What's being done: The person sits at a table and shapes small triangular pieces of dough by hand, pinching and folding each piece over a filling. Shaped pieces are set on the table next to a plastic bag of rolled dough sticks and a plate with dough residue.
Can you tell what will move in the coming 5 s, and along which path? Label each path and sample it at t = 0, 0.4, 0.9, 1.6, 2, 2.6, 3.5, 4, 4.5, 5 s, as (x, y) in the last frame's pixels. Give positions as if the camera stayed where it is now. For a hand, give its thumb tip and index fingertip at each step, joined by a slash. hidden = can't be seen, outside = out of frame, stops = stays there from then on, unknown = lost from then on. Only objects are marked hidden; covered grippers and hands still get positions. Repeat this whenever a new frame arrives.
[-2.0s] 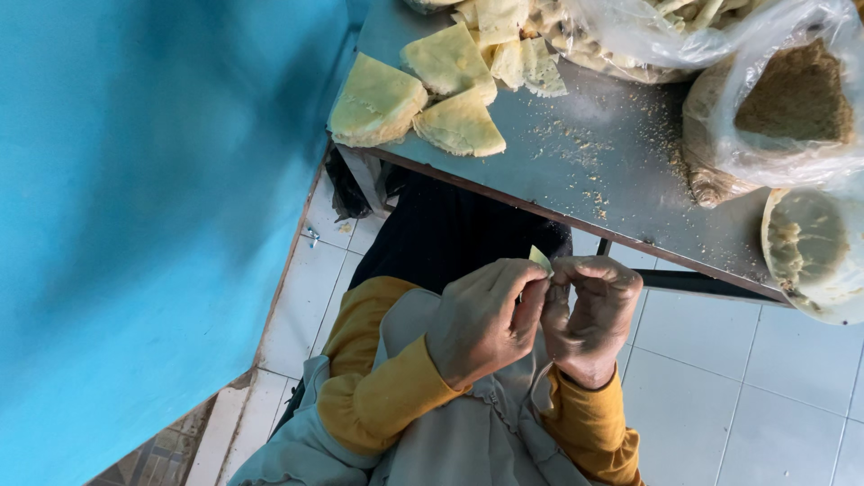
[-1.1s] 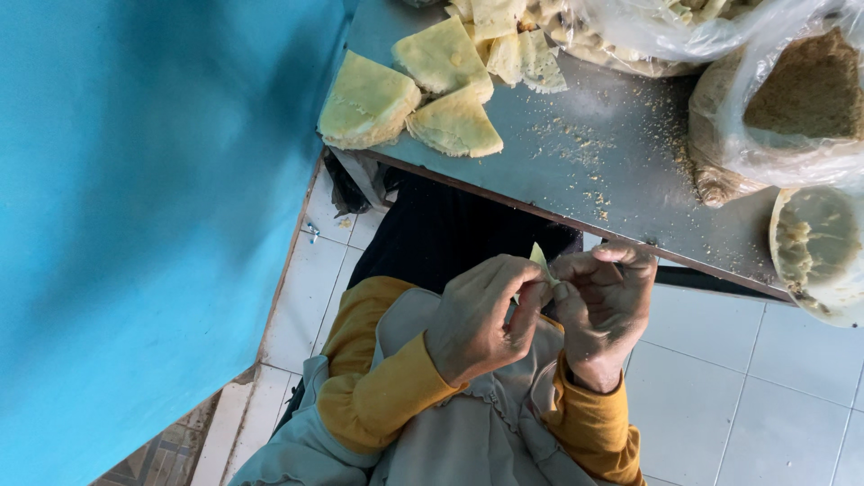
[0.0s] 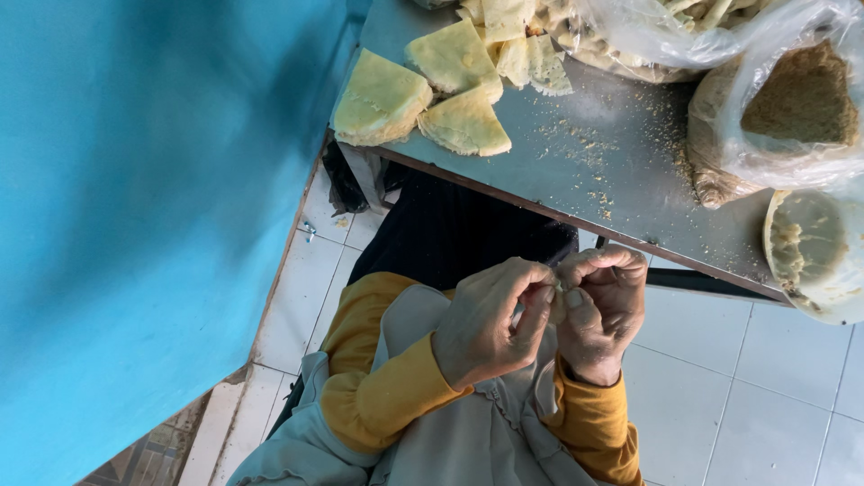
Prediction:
thin triangular dough wrapper: (558, 283) (541, 271) (551, 294) (550, 288) (553, 291) (546, 299) (542, 291) (544, 283) (534, 271) (533, 273)
left hand: (549, 292)/(547, 277) (544, 292)/(542, 283) (538, 293)/(536, 281) (534, 290)/(534, 285) (542, 294)/(538, 290) (535, 295)/(536, 302) (525, 287)/(529, 285) (525, 283)/(527, 274) (505, 277)/(510, 270) (512, 285)/(516, 275)
right hand: (570, 291)/(600, 259) (567, 298)/(606, 267) (572, 301)/(602, 266) (557, 297)/(603, 276) (559, 297)/(605, 276) (565, 298)/(598, 271) (553, 298)/(598, 261) (567, 292)/(586, 258) (566, 278)/(591, 253) (555, 269)/(580, 245)

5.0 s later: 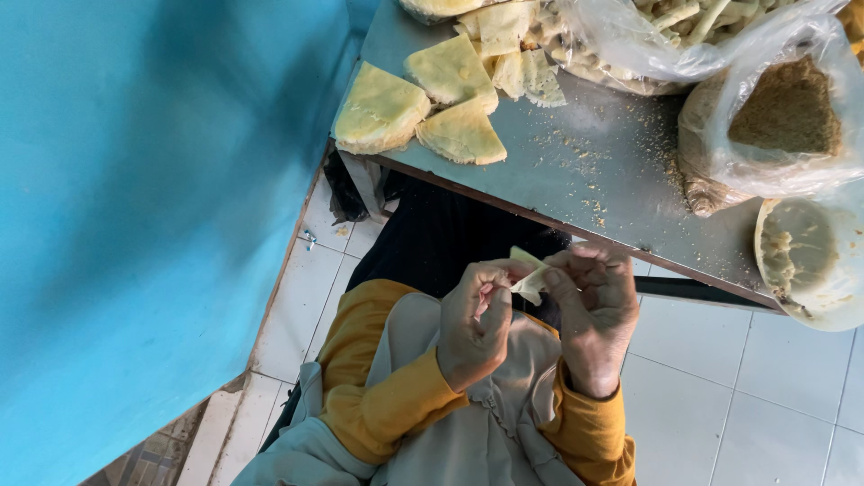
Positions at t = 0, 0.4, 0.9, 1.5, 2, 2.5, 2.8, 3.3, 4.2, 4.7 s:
thin triangular dough wrapper: (528, 278) (514, 280) (513, 271) (506, 266) (459, 244) (466, 245) (494, 240) (569, 179) (552, 189) (552, 189)
thin pale triangular dough wrapper: (531, 265) (521, 265) (524, 262) (543, 266) (554, 205) (490, 92) stops
left hand: (507, 290)/(511, 280) (523, 282)/(513, 265) (519, 278)/(517, 272) (492, 257)/(500, 257) (439, 241)/(450, 236) (465, 236)/(463, 232) (490, 233)/(498, 220) (532, 229)/(553, 201) (519, 215)/(526, 193) (522, 215)/(528, 198)
right hand: (550, 274)/(574, 251) (542, 283)/(563, 262) (529, 281)/(551, 249) (564, 265)/(577, 238) (570, 197)/(587, 168) (551, 103)/(547, 54) (496, 232)/(505, 193) (617, 211)/(638, 167) (741, 285)/(762, 258) (686, 245)/(675, 214)

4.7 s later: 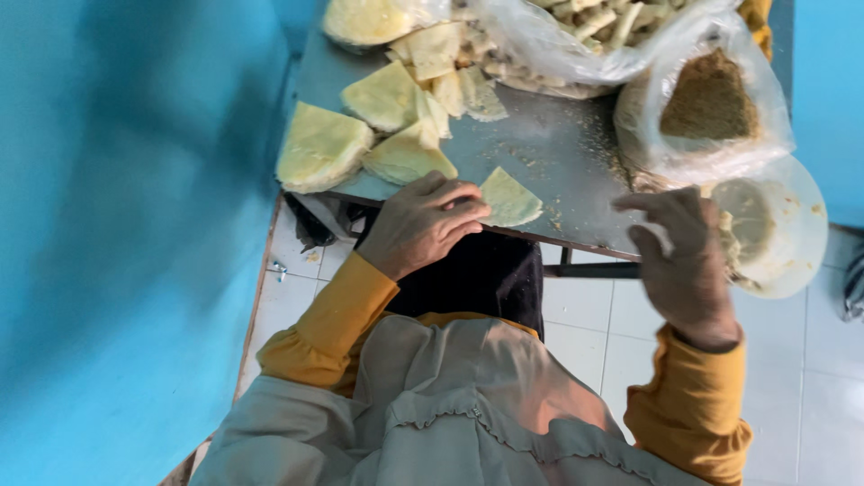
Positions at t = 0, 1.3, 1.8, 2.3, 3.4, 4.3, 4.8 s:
thin triangular dough wrapper: (508, 200) (508, 200) (508, 200) (508, 200) (503, 198) (503, 181) (507, 185)
left hand: (480, 230)/(483, 214) (479, 228)/(480, 212) (479, 230)/(476, 208) (472, 216)/(454, 202) (482, 230)/(497, 210) (486, 213)/(489, 196) (487, 200)/(489, 181)
right hand: (638, 238)/(623, 211) (712, 140)/(679, 134) (665, 89)/(697, 71) (578, 153)/(595, 125) (540, 206)/(529, 176) (514, 206)/(513, 176) (507, 188)/(512, 158)

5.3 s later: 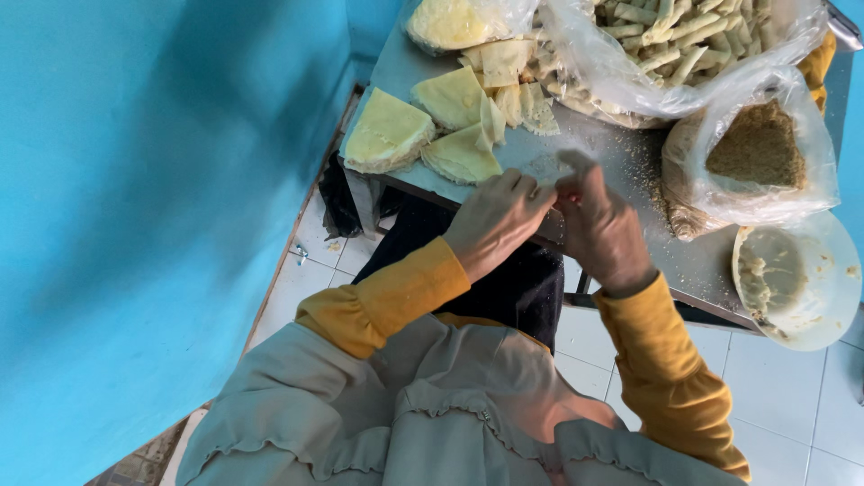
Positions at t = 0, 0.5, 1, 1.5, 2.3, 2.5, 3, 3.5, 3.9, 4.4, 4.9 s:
thin triangular dough wrapper: (555, 193) (547, 175) hidden hidden hidden hidden hidden hidden hidden hidden hidden
thin pale triangular dough wrapper: (491, 121) (491, 121) (491, 121) (538, 154) (550, 218) (554, 219) (550, 207) stops
torn translucent dough wrapper piece: (539, 111) (539, 111) (539, 111) (539, 111) (539, 111) (539, 111) (539, 111) (539, 111) (539, 111) (564, 145) (564, 188)
left hand: (530, 209)/(536, 191) (544, 189)/(529, 137) (473, 170)/(481, 144) (510, 167)/(496, 140) (560, 203)/(562, 199) (558, 208)/(563, 198) (548, 183)/(559, 164) (524, 234)/(535, 204) (520, 233)/(548, 214) (538, 169)/(541, 125) (569, 191)/(563, 178)
right hand: (560, 191)/(567, 158) (547, 211)/(562, 135) (654, 76)/(666, 9) (559, 151)/(574, 86) (571, 216)/(584, 157) (574, 221)/(586, 165) (576, 205)/(592, 162) (602, 216)/(607, 178) (577, 174)/(585, 132) (600, 120)/(596, 77) (590, 200)/(592, 141)

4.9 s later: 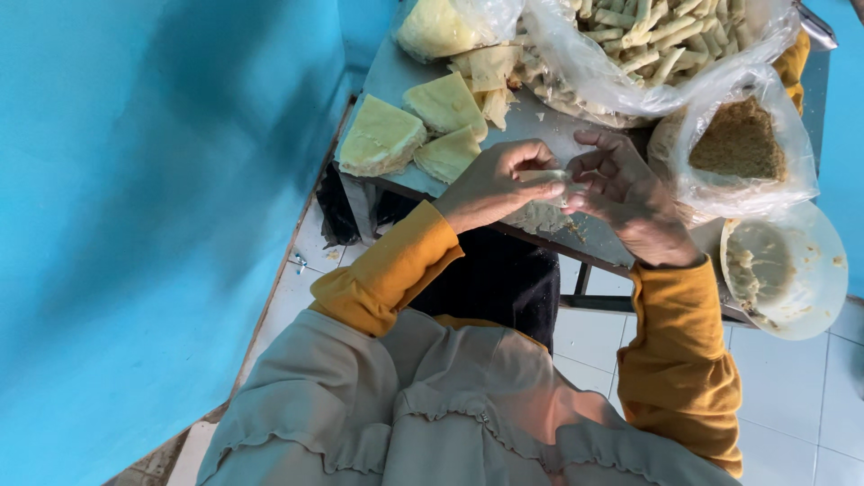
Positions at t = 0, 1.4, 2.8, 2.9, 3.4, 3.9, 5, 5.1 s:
torn translucent dough wrapper piece: (553, 186) (535, 221) stops
left hand: (557, 189)/(552, 177) (510, 228)/(512, 216) (507, 232)/(514, 215) (508, 233)/(515, 214) (506, 234)/(513, 214) (506, 234)/(515, 214) (501, 212)/(496, 205) (499, 213)/(495, 207)
right hand: (578, 196)/(578, 140) (596, 231)/(611, 185) (654, 243)/(627, 210) (614, 224)/(570, 190) (565, 210)/(548, 176) (706, 146)/(729, 117) (545, 219)/(536, 206) (563, 221)/(548, 206)

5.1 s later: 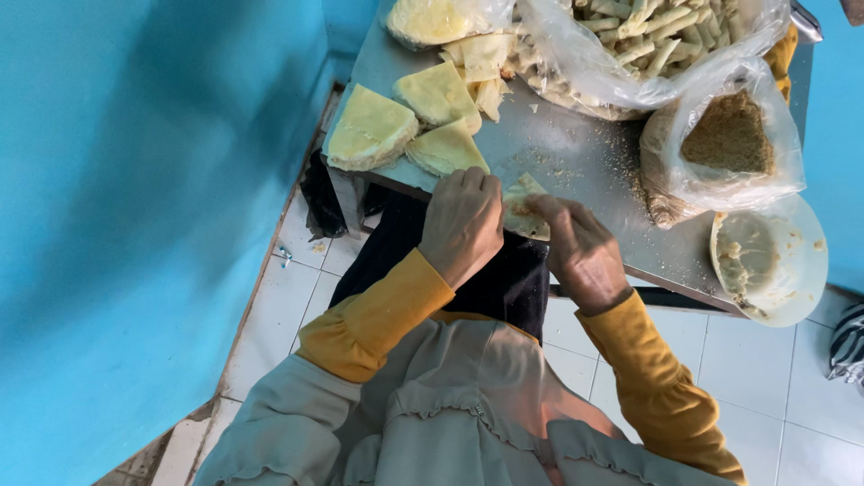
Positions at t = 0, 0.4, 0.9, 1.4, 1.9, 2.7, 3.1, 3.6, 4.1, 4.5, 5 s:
left hand: (493, 207)/(489, 201) (509, 205)/(506, 200) (500, 215)/(515, 202) (494, 215)/(492, 201) (507, 212)/(510, 206) (525, 216)/(515, 209) (517, 205)/(529, 197) (524, 224)/(528, 205) (521, 210)/(522, 204) (526, 197)/(522, 195) (519, 215)/(516, 204)
right hand: (558, 216)/(544, 201) (568, 205)/(575, 178) (566, 205)/(562, 166) (560, 212)/(566, 172) (557, 214)/(566, 174) (547, 213)/(552, 175) (555, 227)/(558, 178) (549, 204)/(560, 151) (553, 227)/(552, 174) (541, 201)/(550, 165) (552, 219)/(552, 179)

